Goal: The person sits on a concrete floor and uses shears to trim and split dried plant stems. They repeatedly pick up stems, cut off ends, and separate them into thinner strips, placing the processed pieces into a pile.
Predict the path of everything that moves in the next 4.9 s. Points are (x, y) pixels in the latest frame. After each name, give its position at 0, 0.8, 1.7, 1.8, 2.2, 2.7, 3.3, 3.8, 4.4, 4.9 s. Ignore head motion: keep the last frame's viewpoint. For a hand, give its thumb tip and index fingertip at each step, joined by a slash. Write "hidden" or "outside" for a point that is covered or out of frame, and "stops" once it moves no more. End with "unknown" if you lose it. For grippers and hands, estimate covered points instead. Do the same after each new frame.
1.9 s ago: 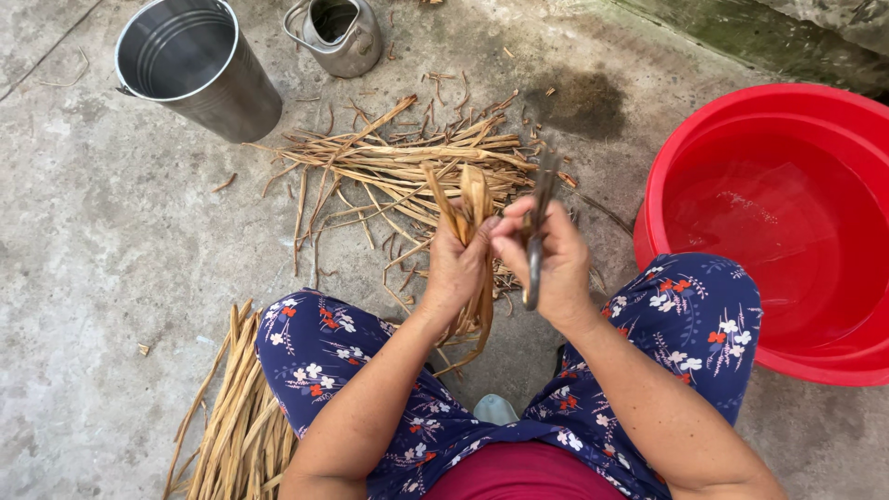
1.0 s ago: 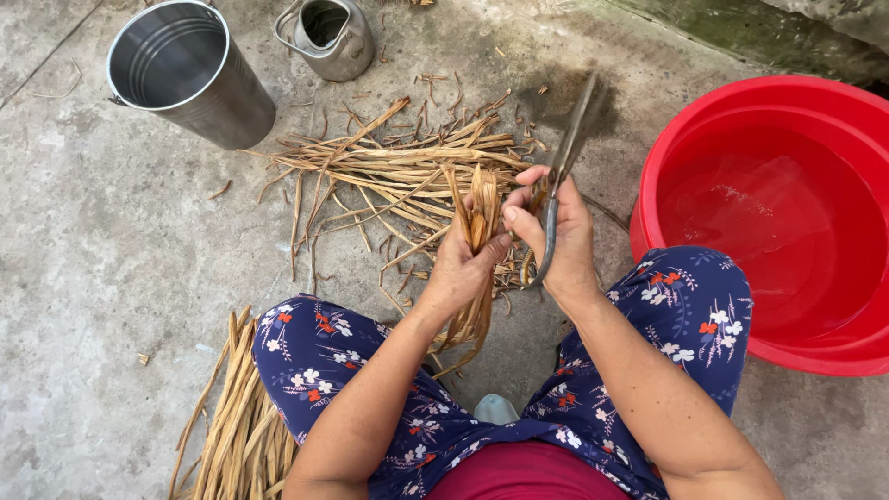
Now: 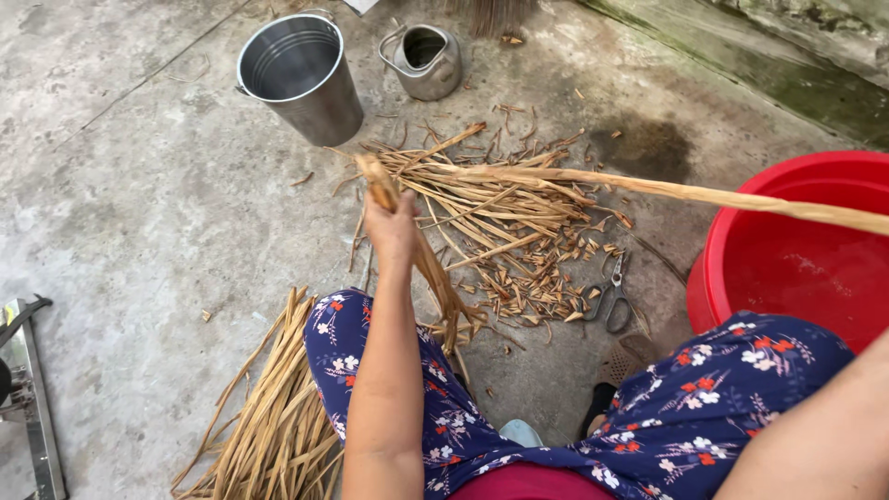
large metal shears with grey handles: (713, 212) (645, 229) (615, 249) (599, 255) (562, 266) (560, 267) (593, 247) (623, 238) (562, 250) (756, 240)
bundle of dried plant stems: (414, 250) (537, 288) (540, 289) (536, 284) (516, 273) (514, 274) (513, 269) (525, 287) (534, 258) (663, 260)
left hand: (412, 193)/(395, 183) (567, 273)/(561, 261) (555, 269)/(557, 259) (548, 262)/(549, 255) (528, 245)/(527, 239) (528, 246)/(527, 241) (524, 244)/(526, 233) (555, 279)/(555, 262) (572, 249)/(558, 203) (564, 284)/(619, 297)
right hand: (887, 236)/outside (591, 260)/(605, 222) (568, 268)/(594, 226) (561, 274)/(591, 227) (535, 299)/(567, 250) (532, 293)/(565, 252) (553, 275)/(570, 252) (598, 264)/(606, 220) (532, 287)/(552, 242) (664, 261)/(710, 226)

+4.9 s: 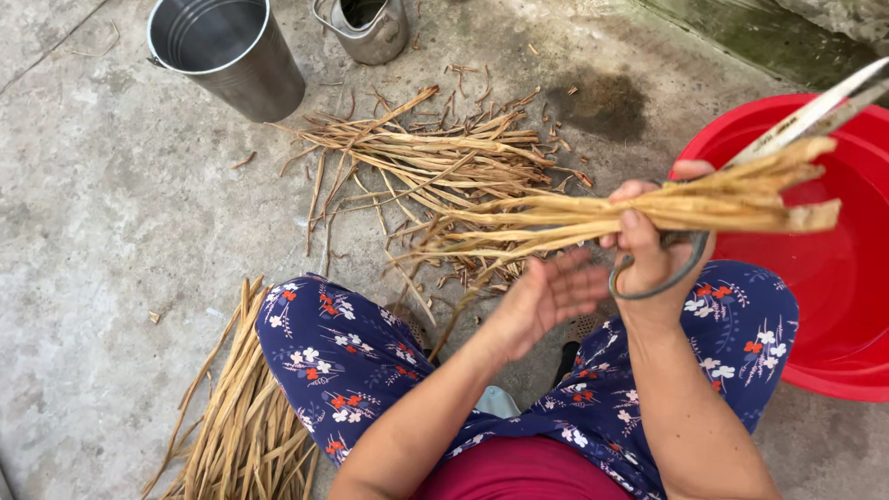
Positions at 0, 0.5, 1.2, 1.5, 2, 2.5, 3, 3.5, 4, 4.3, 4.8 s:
large metal shears with grey handles: (715, 187) (680, 249) (751, 238) (549, 216) (534, 204) (579, 194) (622, 172) (637, 177) (542, 248) (537, 235) (528, 215)
bundle of dried plant stems: (625, 215) (492, 215) (396, 158) (434, 170) (432, 176) (434, 180) (426, 191) (415, 204) (384, 201) (371, 204) (345, 236)
left hand: (528, 249)/(583, 257) (418, 129)/(438, 119) (391, 139)/(437, 130) (439, 160)/(471, 165) (449, 174)/(459, 189) (452, 185)/(467, 189) (440, 211)/(455, 207) (414, 237)/(429, 231) (393, 213)/(403, 217) (381, 220)/(398, 215) (327, 255)/(355, 255)
right hand: (626, 216)/(670, 176) (605, 283)/(633, 241) (686, 264)/(718, 229) (542, 273)/(562, 203) (539, 247)/(545, 190) (556, 246)/(578, 184) (595, 219)/(605, 170) (613, 209)/(620, 170) (533, 288)/(524, 239) (527, 274)/(520, 247) (523, 242)/(506, 224)

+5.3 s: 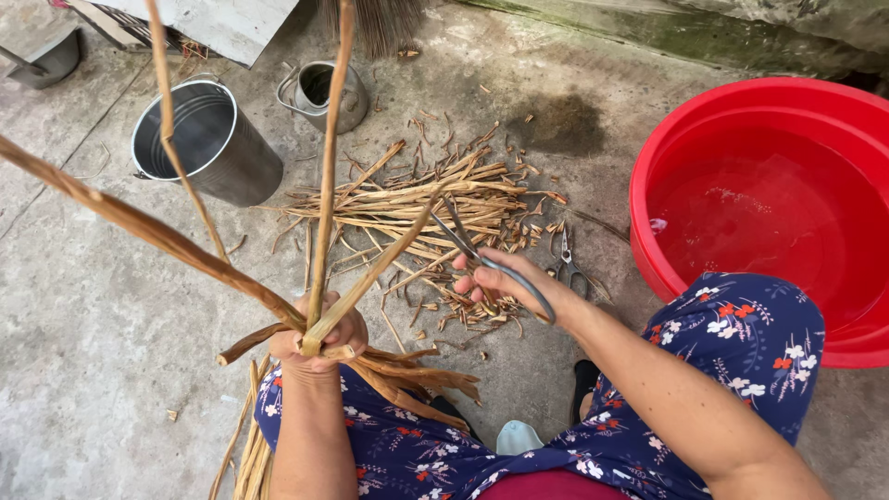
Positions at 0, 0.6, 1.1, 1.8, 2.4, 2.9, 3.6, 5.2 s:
large metal shears with grey handles: (474, 254) (555, 207) (556, 198) (571, 196) (613, 188) (613, 188) (467, 262) (621, 205)
bundle of dried plant stems: (313, 319) (309, 312) (377, 307) (405, 300) (413, 290) (421, 288) (391, 238) outside
left hand: (296, 342)/(327, 337) (296, 327)/(321, 322) (375, 337)/(395, 323) (407, 333)/(423, 334) (418, 314)/(422, 329) (422, 306)/(427, 300) (391, 222)/(408, 223) (233, 490)/(251, 473)
right hand: (479, 273)/(461, 268) (533, 235)/(536, 212) (549, 234)/(542, 202) (562, 225)/(553, 201) (596, 237)/(597, 184) (599, 233)/(629, 186) (447, 312)/(451, 254) (621, 179)/(603, 174)

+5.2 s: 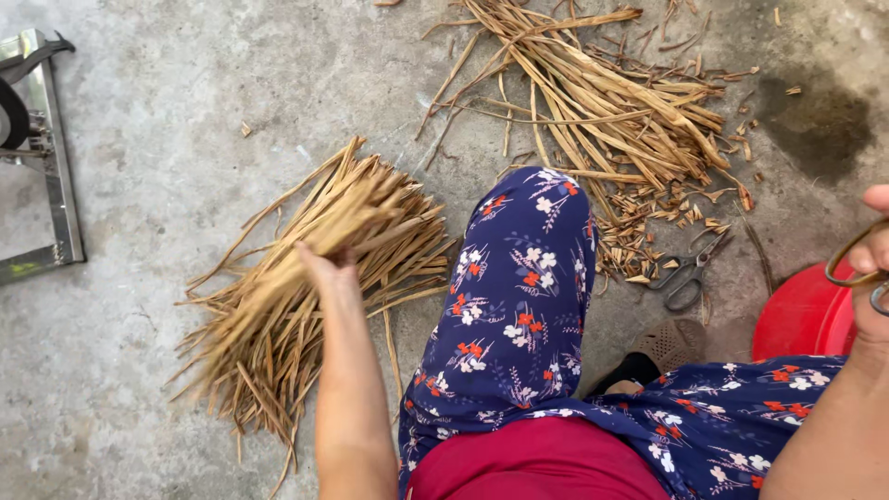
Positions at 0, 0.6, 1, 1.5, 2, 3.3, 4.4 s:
large metal shears with grey handles: (872, 264) outside outside outside outside (767, 211) (803, 238)
bundle of dried plant stems: (308, 264) (318, 244) hidden hidden hidden hidden hidden
bundle of thick dried plant stems: hidden (591, 73) (591, 73) (585, 109) (561, 109) (760, 186) (684, 190)
left hand: (290, 235)/(307, 232) (356, 236)/(367, 252) (555, 109)/(557, 81) (572, 116)/(584, 103) (569, 126)/(565, 118) (672, 260)/(683, 209) (714, 191)/(732, 157)
right hand: outside/(887, 219) outside outside outside outside (769, 181)/(743, 165) (735, 242)/(773, 231)

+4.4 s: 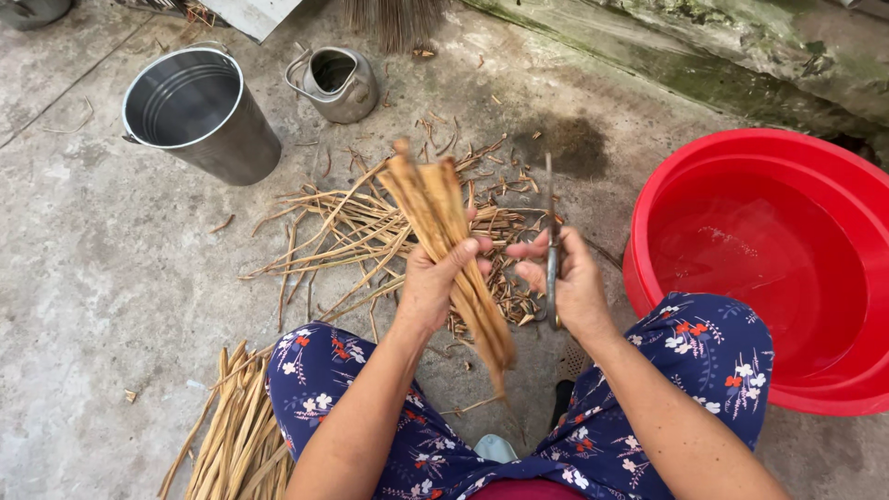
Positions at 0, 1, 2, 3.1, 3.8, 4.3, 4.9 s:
large metal shears with grey handles: (553, 239) (601, 228) (522, 271) (569, 275) (572, 244) (517, 271) (536, 267)
bundle of thick dried plant stems: (447, 257) (469, 285) (456, 278) (468, 281) (483, 294) (462, 284) (461, 281)
left hand: (472, 244)/(473, 215) (494, 278)/(494, 268) (474, 271)/(477, 259) (487, 274)/(492, 251) (509, 296)/(505, 275) (484, 279)/(479, 265) (492, 279)/(491, 266)
right hand: (518, 266)/(535, 244) (561, 242)/(573, 204) (491, 311)/(516, 250) (521, 289)/(540, 257) (523, 268)/(546, 234) (487, 306)/(520, 251) (503, 287)/(514, 250)

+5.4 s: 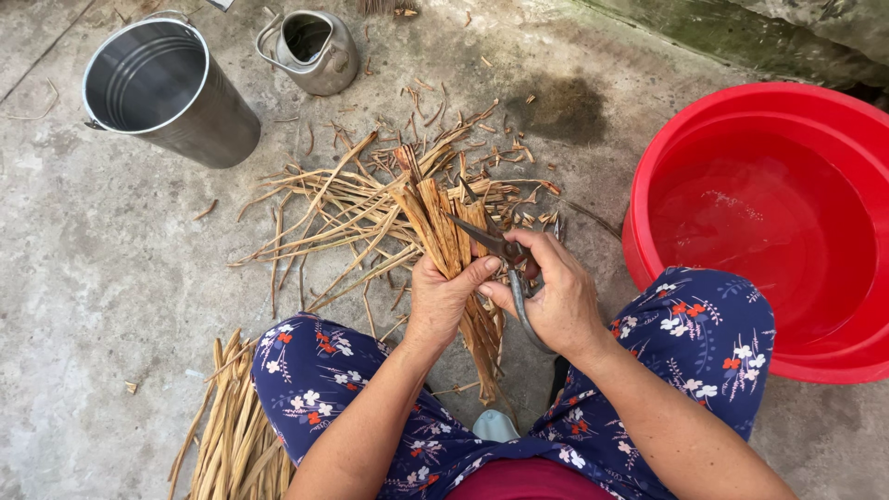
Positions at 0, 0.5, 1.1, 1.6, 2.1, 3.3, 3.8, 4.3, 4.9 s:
large metal shears with grey handles: (510, 254) (512, 255) (537, 260) (540, 230) (564, 214) (528, 246) (544, 223) (505, 250) (501, 252)
bundle of thick dried plant stems: (456, 264) (456, 266) (481, 270) (488, 273) (478, 272) (458, 269) (471, 271) (450, 264) (449, 264)
left hand: (490, 264)/(481, 253) (488, 262)/(484, 251) (505, 269)/(509, 250) (507, 272)/(520, 260) (496, 266)/(503, 244) (473, 251)/(480, 240) (500, 270)/(502, 257) (471, 246)/(476, 236) (473, 249)/(475, 239)
right hand: (482, 291)/(509, 236) (485, 285)/(514, 237) (504, 268)/(512, 243) (509, 246)/(527, 209) (515, 246)/(533, 209) (493, 265)/(503, 228) (505, 250)/(523, 211) (476, 286)/(508, 231) (475, 285)/(497, 243)

